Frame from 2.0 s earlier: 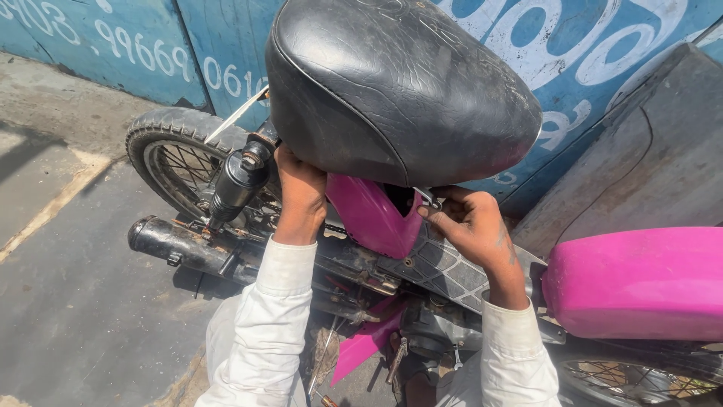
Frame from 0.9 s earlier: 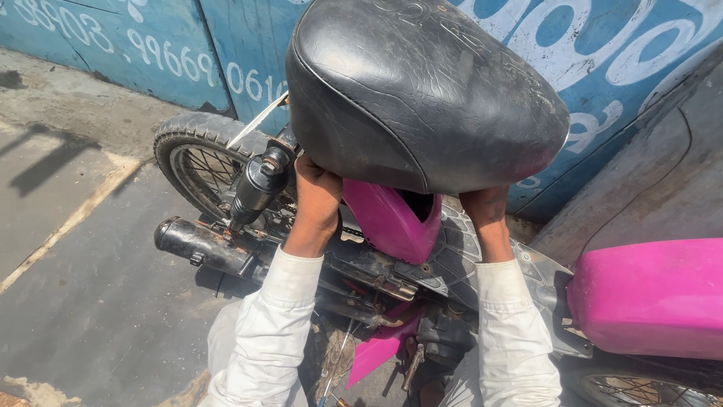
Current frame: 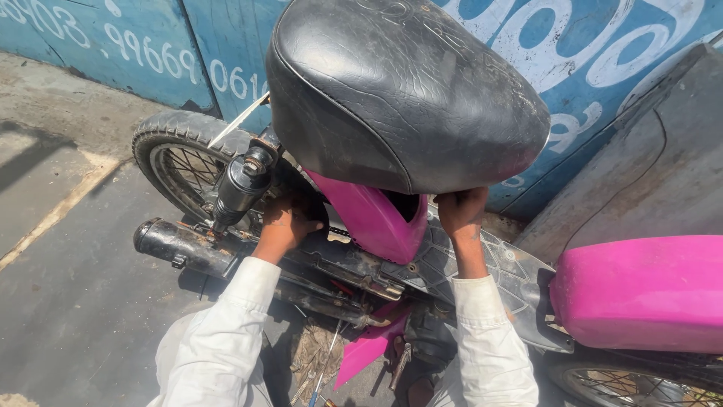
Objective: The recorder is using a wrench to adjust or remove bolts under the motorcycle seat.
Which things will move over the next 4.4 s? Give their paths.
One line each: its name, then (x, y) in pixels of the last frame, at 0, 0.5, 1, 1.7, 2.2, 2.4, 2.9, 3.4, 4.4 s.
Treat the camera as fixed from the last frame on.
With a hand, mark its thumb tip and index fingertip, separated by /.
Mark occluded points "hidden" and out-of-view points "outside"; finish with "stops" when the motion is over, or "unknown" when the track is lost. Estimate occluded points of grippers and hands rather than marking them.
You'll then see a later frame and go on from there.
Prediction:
silver metal wrench: hidden hidden hidden hidden (396, 204) (403, 205) (426, 206) (428, 211) (415, 219)
left hand: (324, 225)/(308, 202) (329, 221)/(316, 185) (333, 222)/(313, 186) (333, 224)/(316, 188) (330, 222)/(314, 187) (325, 209)/(312, 183) (336, 183)/(337, 172) (348, 167)/(350, 164) (329, 151)/(332, 148)
right hand: (449, 185)/(442, 184) (442, 189)/(438, 184) (429, 179)/(431, 165) (416, 178)/(427, 163) (424, 175)/(432, 161) (429, 187)/(433, 180) (437, 215)/(424, 211) (434, 219)/(436, 226) (418, 238)/(426, 207)

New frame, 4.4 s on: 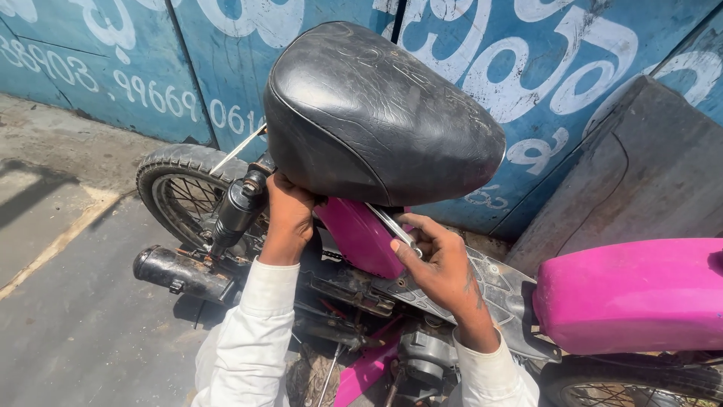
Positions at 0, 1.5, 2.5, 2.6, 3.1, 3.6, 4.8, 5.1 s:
silver metal wrench: (391, 226) (379, 224) hidden hidden hidden hidden (417, 211) (379, 221)
left hand: (316, 171)/(318, 168) (287, 165)/(303, 166) (280, 163)/(305, 156) (280, 160)/(304, 154) (281, 161)/(306, 156) (281, 160)/(311, 157) (278, 161)/(311, 158) (275, 162)/(307, 159)
right hand: (393, 242)/(400, 215) (379, 249)/(390, 219) (422, 201)/(424, 196) (422, 201)/(422, 194) (422, 202)/(421, 195) (424, 201)/(423, 193) (415, 210)/(417, 205) (381, 249)/(391, 241)

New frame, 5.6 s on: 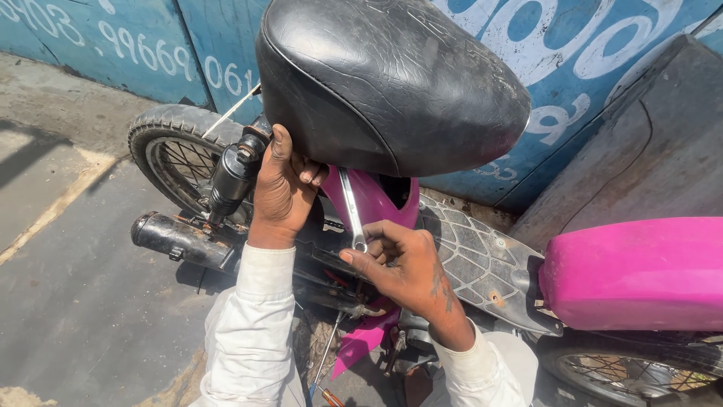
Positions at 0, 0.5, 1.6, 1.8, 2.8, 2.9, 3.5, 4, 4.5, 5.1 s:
silver metal wrench: (351, 207) (358, 207) hidden hidden (354, 202) (340, 203) (365, 201) (368, 200) (371, 196) (355, 201)
right hand: (347, 254)/(360, 241) (355, 245)/(368, 236) (437, 171)/(436, 165) (447, 169)/(440, 162) (349, 251)/(352, 246) (330, 254)/(335, 250) (361, 241)/(365, 244) (370, 229)/(366, 233) (377, 227)/(368, 227) (355, 240)/(358, 247)

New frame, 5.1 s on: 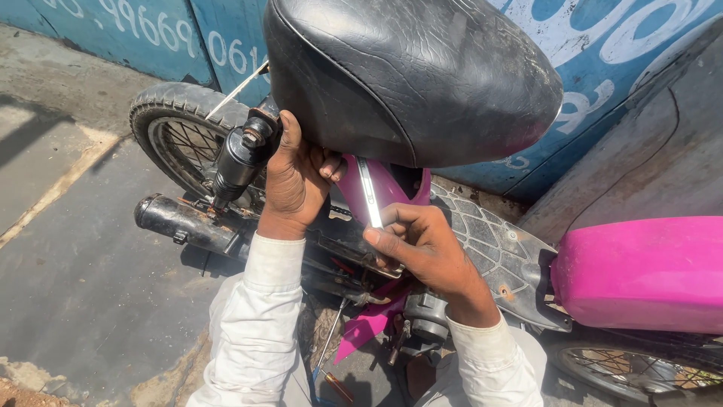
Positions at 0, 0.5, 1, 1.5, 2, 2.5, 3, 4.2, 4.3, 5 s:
silver metal wrench: (369, 193) (374, 192) (390, 191) (391, 192) hidden hidden hidden hidden hidden hidden
right hand: (369, 235)/(371, 243) (377, 231)/(373, 232) (395, 221)/(395, 228) (390, 225)/(397, 219) (444, 176)/(447, 174) (453, 143)/(452, 130) (438, 144)/(444, 132) (440, 172)/(447, 159) (435, 154)/(441, 140) (434, 158)/(434, 147)

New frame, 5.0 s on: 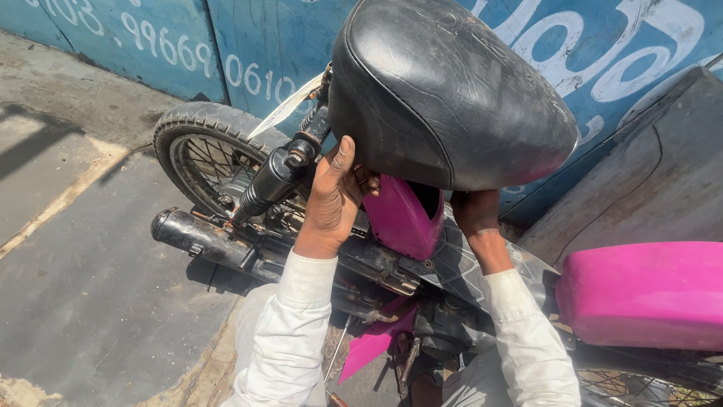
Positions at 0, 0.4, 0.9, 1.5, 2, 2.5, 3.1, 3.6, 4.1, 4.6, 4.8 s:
silver metal wrench: hidden (449, 200) (448, 203) (457, 196) hidden hidden hidden (433, 210) (412, 213) (440, 203) (437, 205)
right hand: (452, 180)/(452, 170) (452, 202)/(453, 190) (443, 201)/(449, 192) (455, 200)/(466, 219) (463, 155)/(467, 141) (453, 171)/(462, 155) (473, 189)/(471, 183) (436, 247)/(440, 230) (410, 252)/(408, 230) (443, 231)/(450, 212) (443, 229)/(448, 213)

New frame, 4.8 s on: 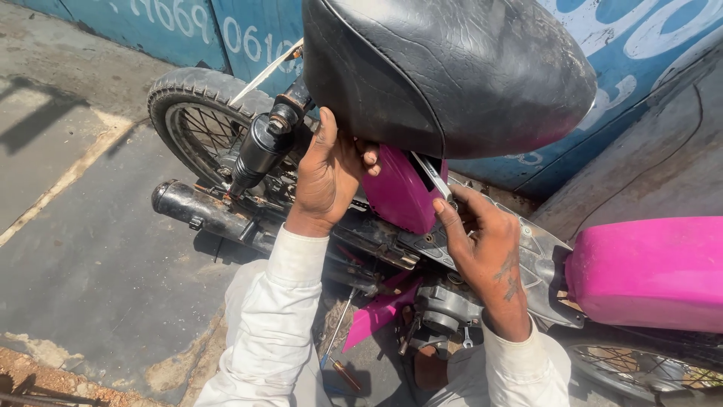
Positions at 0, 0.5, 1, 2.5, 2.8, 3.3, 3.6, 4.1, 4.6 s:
silver metal wrench: (433, 176) (428, 174) (439, 170) hidden hidden (437, 168) (408, 183) (425, 175) (446, 162)
right hand: (438, 202)/(445, 185) (431, 201)/(440, 184) (442, 192)/(451, 176) (463, 138)/(466, 131) (457, 140)/(455, 129) (444, 189)/(452, 180) (407, 217)/(420, 199) (422, 206)/(434, 189) (445, 180)/(454, 173)

